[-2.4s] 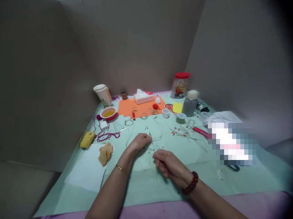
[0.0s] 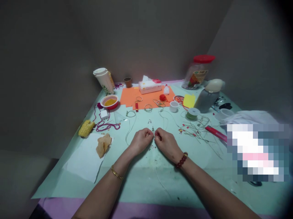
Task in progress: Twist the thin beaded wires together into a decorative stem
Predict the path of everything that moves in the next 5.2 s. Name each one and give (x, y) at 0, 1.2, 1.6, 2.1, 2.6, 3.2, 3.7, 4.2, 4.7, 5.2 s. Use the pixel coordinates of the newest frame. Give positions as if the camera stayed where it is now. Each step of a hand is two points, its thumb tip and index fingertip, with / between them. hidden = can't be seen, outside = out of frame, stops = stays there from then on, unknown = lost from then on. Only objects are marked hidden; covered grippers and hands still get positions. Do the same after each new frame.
right hand: (158, 136)/(156, 138) (152, 146)/(157, 149) (156, 142)/(157, 146) (159, 143)/(158, 147) (160, 144)/(157, 145) (157, 136)/(156, 139) (158, 137)/(156, 140) (157, 136)/(156, 140) (157, 136)/(156, 140) (162, 137)/(161, 141)

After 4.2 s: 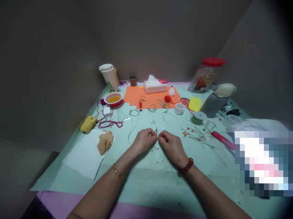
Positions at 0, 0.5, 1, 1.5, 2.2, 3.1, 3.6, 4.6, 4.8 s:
thin green beaded wire bunch: (157, 136) (157, 136) (157, 138) (156, 138) (157, 141) (160, 149) (158, 144) (156, 143) (156, 142)
left hand: (156, 137)/(155, 139) (156, 136)/(155, 140) (156, 136)/(155, 139) (157, 137)/(154, 139) (157, 137)/(156, 141) (158, 145)/(154, 145) (158, 144)/(154, 144) (156, 142)/(154, 145) (155, 140)/(154, 142)
right hand: (161, 137)/(159, 141) (160, 138)/(159, 142) (165, 139)/(164, 143) (158, 145)/(158, 147) (160, 148)/(159, 154) (176, 182)/(175, 191) (164, 148)/(163, 152) (171, 151)/(168, 153) (158, 148)/(158, 153)

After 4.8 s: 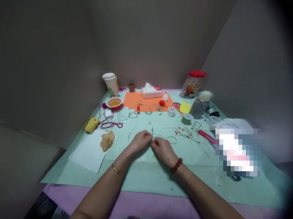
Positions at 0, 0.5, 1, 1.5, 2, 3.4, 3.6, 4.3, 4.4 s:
right hand: (154, 144)/(154, 148) (153, 144)/(153, 147) (151, 141)/(150, 143) (150, 143)/(149, 147) (151, 141)/(152, 145) (148, 145)/(150, 148) (149, 156)/(149, 158) (165, 153)/(167, 157) (169, 144)/(170, 147)

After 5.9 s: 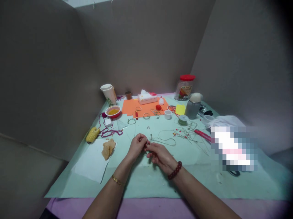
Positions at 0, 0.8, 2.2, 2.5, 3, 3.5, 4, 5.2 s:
left hand: (148, 138)/(146, 140) (143, 135)/(142, 137) (150, 140)/(151, 144) (150, 139)/(151, 143) (148, 138)/(150, 142) (149, 140)/(151, 142) (151, 140)/(150, 143) (152, 141)/(150, 142)
right hand: (146, 146)/(146, 147) (150, 148)/(153, 149) (153, 151)/(152, 152) (153, 151)/(152, 152) (153, 150)/(153, 152) (153, 150)/(153, 152) stops

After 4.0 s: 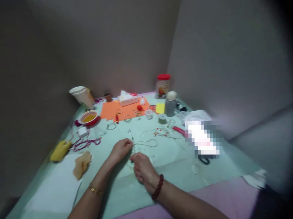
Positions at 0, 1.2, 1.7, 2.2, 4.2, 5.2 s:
thin green beaded wire bunch: (134, 147) (133, 149) (131, 148) (131, 148) (128, 141) (130, 143)
right hand: (133, 158)/(133, 159) (133, 158)/(132, 160) (132, 158)/(132, 161) (130, 163)/(131, 170) (123, 149)/(124, 149) (129, 151)/(132, 154)

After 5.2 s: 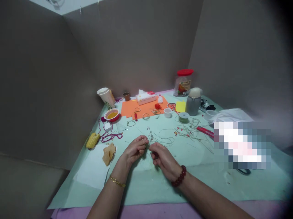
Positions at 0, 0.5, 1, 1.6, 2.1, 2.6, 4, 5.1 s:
thin green beaded wire bunch: (151, 139) (150, 141) (150, 142) (151, 144) stops
left hand: (148, 139)/(146, 139) (150, 143)/(150, 141) (153, 142)/(150, 144) (151, 141)/(149, 143) (152, 142)/(149, 145) (143, 135)/(141, 139) (150, 141)/(151, 143) (149, 140)/(151, 142)
right hand: (150, 147)/(153, 150) (153, 138)/(152, 141) (152, 141)/(151, 143) (153, 149)/(154, 152) (150, 151)/(150, 154) (154, 158)/(154, 161) stops

